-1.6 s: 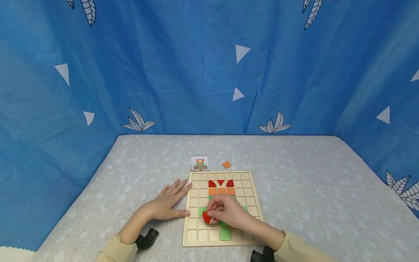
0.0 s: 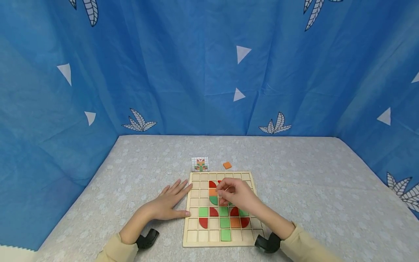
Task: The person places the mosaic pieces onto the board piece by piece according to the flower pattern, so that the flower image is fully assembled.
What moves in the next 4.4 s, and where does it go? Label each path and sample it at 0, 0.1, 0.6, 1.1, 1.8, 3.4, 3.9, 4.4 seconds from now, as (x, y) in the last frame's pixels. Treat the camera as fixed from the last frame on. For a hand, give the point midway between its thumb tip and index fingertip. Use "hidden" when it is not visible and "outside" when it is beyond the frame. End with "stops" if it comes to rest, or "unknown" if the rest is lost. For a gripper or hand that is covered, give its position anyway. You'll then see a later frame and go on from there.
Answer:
orange square mosaic piece: (227, 165) (227, 165) (227, 165) (227, 166) (228, 165) (232, 164) (232, 170) (231, 183)
right hand: (217, 194) (223, 184) (234, 165) (228, 166) (229, 166) (235, 164) (236, 170) (234, 183)

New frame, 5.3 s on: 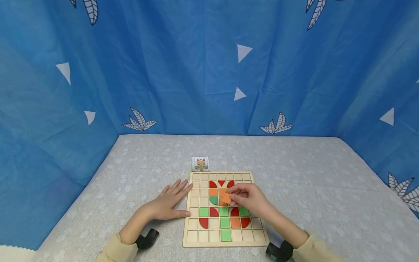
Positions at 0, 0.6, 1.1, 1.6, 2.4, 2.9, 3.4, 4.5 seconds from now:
orange square mosaic piece: (227, 198) (217, 213) (214, 216) (214, 219) (214, 221) stops
right hand: (228, 197) (218, 212) (215, 216) (214, 220) (214, 220) (213, 216) (212, 221) (239, 185)

